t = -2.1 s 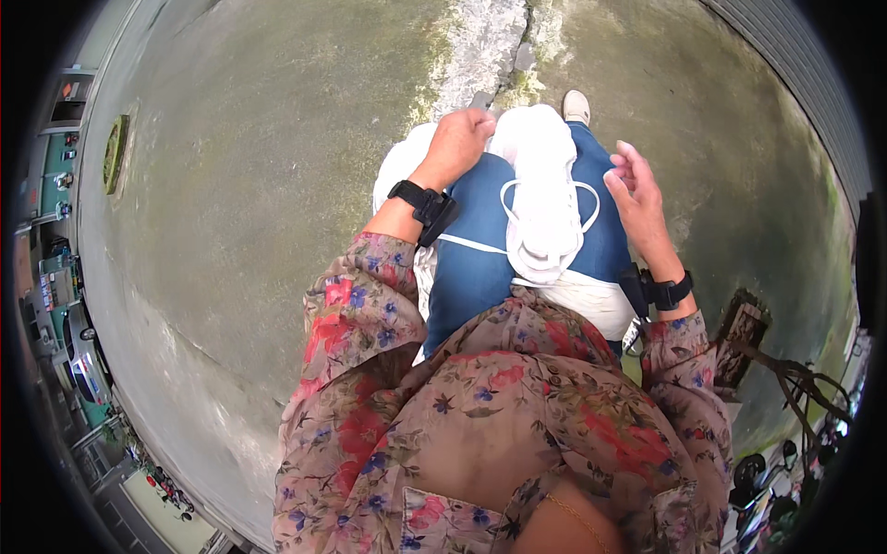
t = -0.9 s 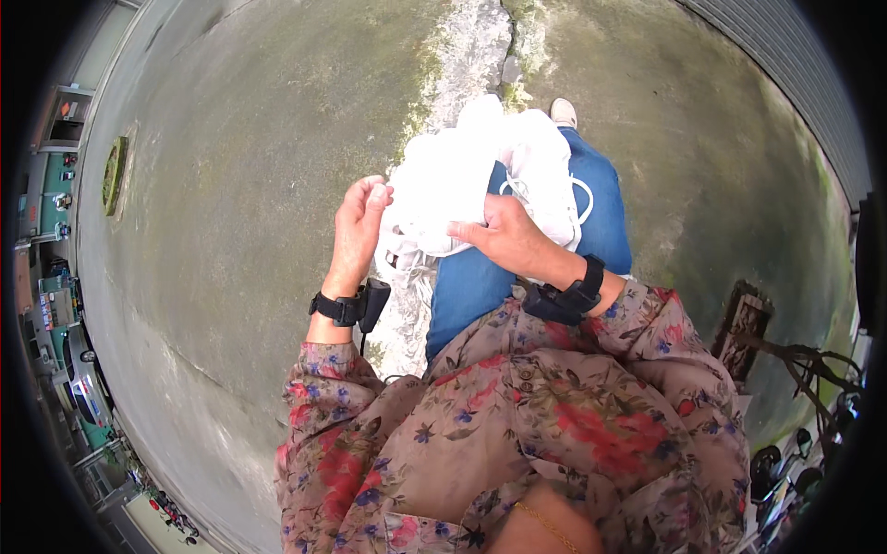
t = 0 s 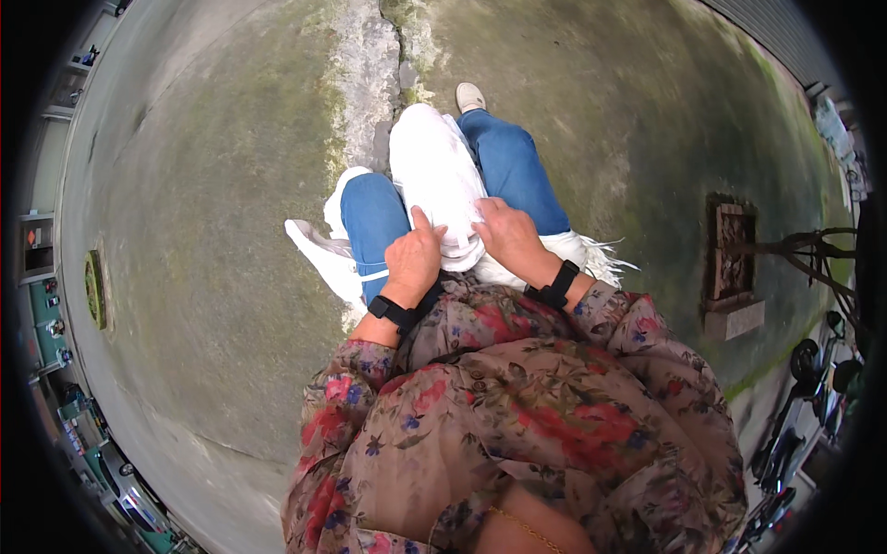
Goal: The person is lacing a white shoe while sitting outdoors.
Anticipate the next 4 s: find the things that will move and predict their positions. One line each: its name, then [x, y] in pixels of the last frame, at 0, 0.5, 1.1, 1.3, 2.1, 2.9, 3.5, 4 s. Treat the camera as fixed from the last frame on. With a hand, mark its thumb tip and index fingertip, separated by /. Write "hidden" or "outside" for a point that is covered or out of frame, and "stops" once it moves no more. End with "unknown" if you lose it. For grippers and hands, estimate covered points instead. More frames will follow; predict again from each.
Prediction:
white flat shoelace: hidden hidden [513, 244] [502, 222] [470, 187] [449, 178] stops
left hand: [442, 230]/[413, 212] [435, 238]/[426, 229] [492, 247]/[491, 246] [492, 222]/[494, 221] [439, 214]/[431, 221] [436, 183]/[429, 181] stops
right hand: [477, 226]/[481, 208] [521, 231]/[518, 222] [526, 246]/[528, 245] [512, 227]/[513, 224] [507, 175]/[499, 159] [464, 175]/[471, 179] [455, 175]/[458, 177] [464, 174]/[465, 174]

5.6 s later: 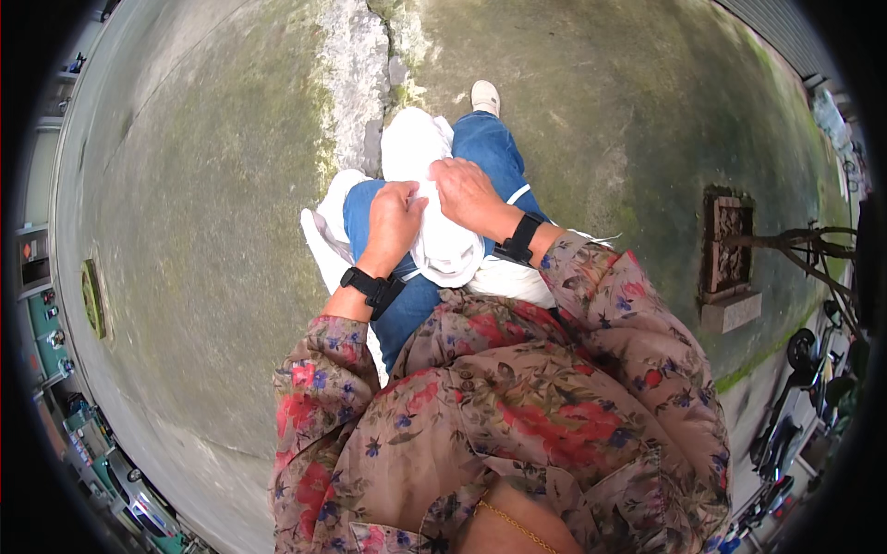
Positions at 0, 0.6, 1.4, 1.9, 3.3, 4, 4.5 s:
white flat shoelace: [427, 191] [429, 181] [445, 184] [449, 182] [451, 190] [457, 162] [464, 157]
left hand: [423, 202]/[416, 192] [373, 180]/[368, 180] [295, 200]/[302, 194] [434, 181]/[441, 187] [447, 199]/[435, 200] [389, 215]/[396, 208] [403, 196]/[399, 201]
right hand: [444, 186]/[438, 175] [460, 183]/[460, 168] [564, 128]/[560, 130] [473, 187]/[475, 190] [459, 204]/[467, 194] [410, 284]/[427, 275] [425, 182]/[436, 175]

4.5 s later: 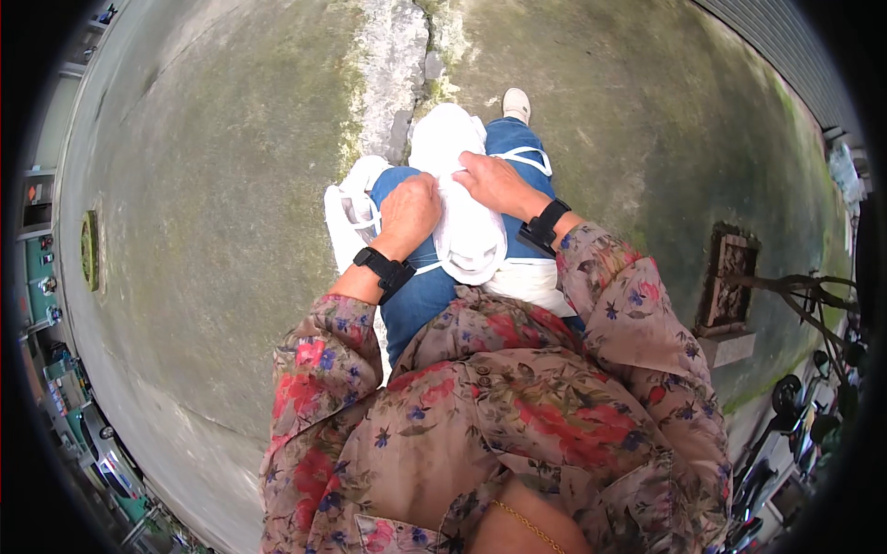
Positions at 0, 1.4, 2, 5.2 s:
white flat shoelace: [499, 158] [496, 162] [492, 166] [491, 184]
left hand: [434, 187]/[428, 191] [446, 201]/[437, 201] [483, 227]/[487, 215] [116, 201]/[116, 212]
right hand: [457, 177]/[469, 172] [451, 202]/[463, 200] [503, 221]/[507, 226] unknown

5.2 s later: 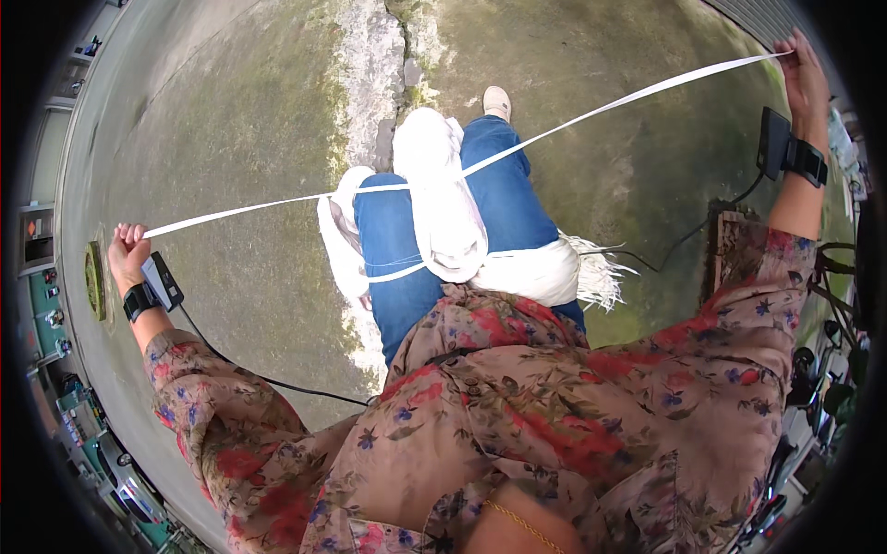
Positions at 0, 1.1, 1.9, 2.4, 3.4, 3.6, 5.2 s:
white flat shoelace: [450, 177] [441, 186] [443, 187] [452, 189] [517, 164] [522, 156] [467, 172]
left hand: [118, 224]/[119, 234] [414, 201]/[413, 204] [420, 211]/[414, 215] [428, 212]/[424, 206] [464, 172]/[462, 158] [419, 174]/[420, 159] [285, 116]/[303, 125]

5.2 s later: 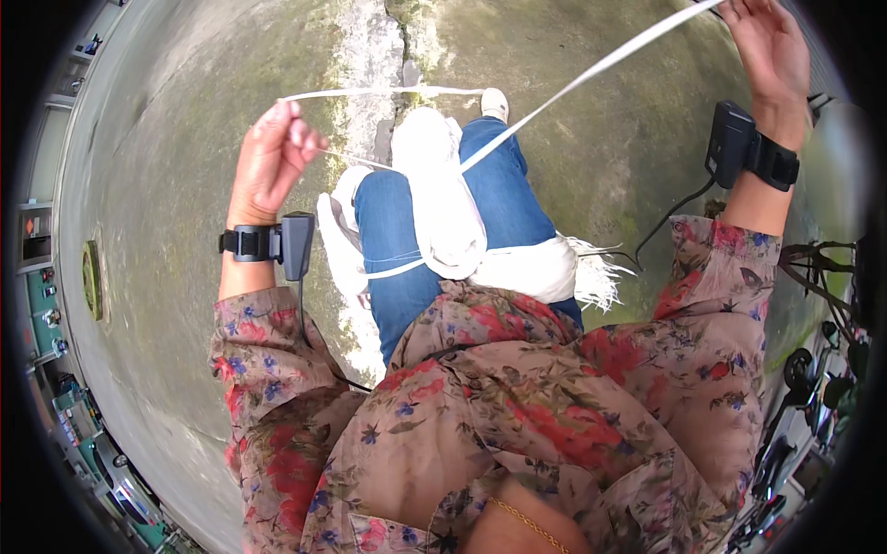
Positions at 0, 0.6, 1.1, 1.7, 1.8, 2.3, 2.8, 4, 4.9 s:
white flat shoelace: [464, 166] [446, 196] [431, 195] [438, 191] [437, 191] [438, 194] [444, 196] [441, 192] [458, 198]
left hand: [280, 113]/[298, 122] [394, 191]/[400, 199] [408, 209]/[407, 211] [419, 210]/[410, 204] [425, 219]/[412, 209] [413, 219]/[416, 213] [424, 194]/[423, 194] [439, 214]/[444, 202] [456, 215]/[448, 213]
right hand: [766, 26]/[764, 27] [482, 203]/[487, 207] [471, 206]/[471, 206] [468, 203]/[479, 201] [467, 210]/[480, 206] [478, 205]/[481, 206] [471, 209]/[468, 209] [471, 218]/[459, 196] [470, 181]/[467, 177]

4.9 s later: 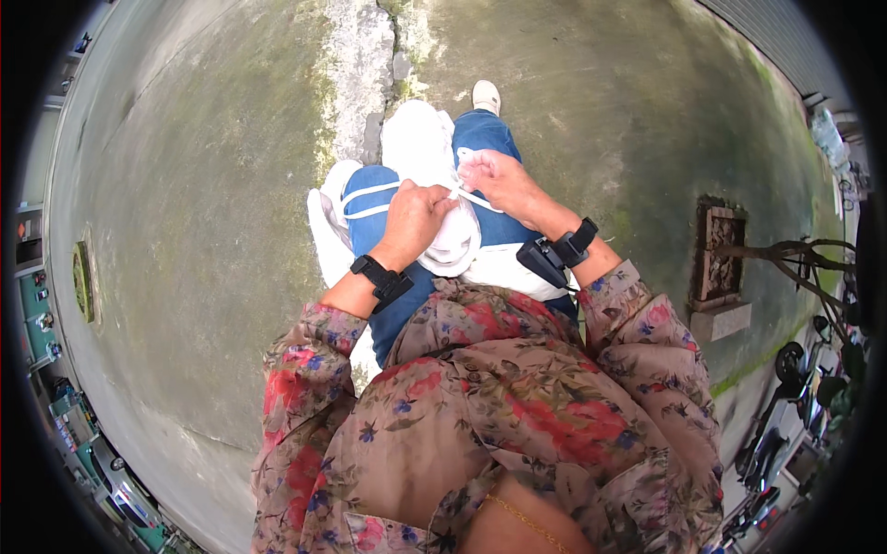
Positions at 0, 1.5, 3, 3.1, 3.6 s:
white flat shoelace: [455, 193] [428, 211] [355, 205] [348, 213] [394, 209]
left hand: [452, 210]/[444, 208] [432, 237]/[440, 220] [164, 228]/[167, 220] [144, 224]/[150, 219] [411, 187]/[400, 189]
right hand: [467, 176]/[463, 172] [457, 208]/[461, 212] [469, 199]/[463, 188] [473, 208]/[459, 195] [457, 233]/[455, 228]

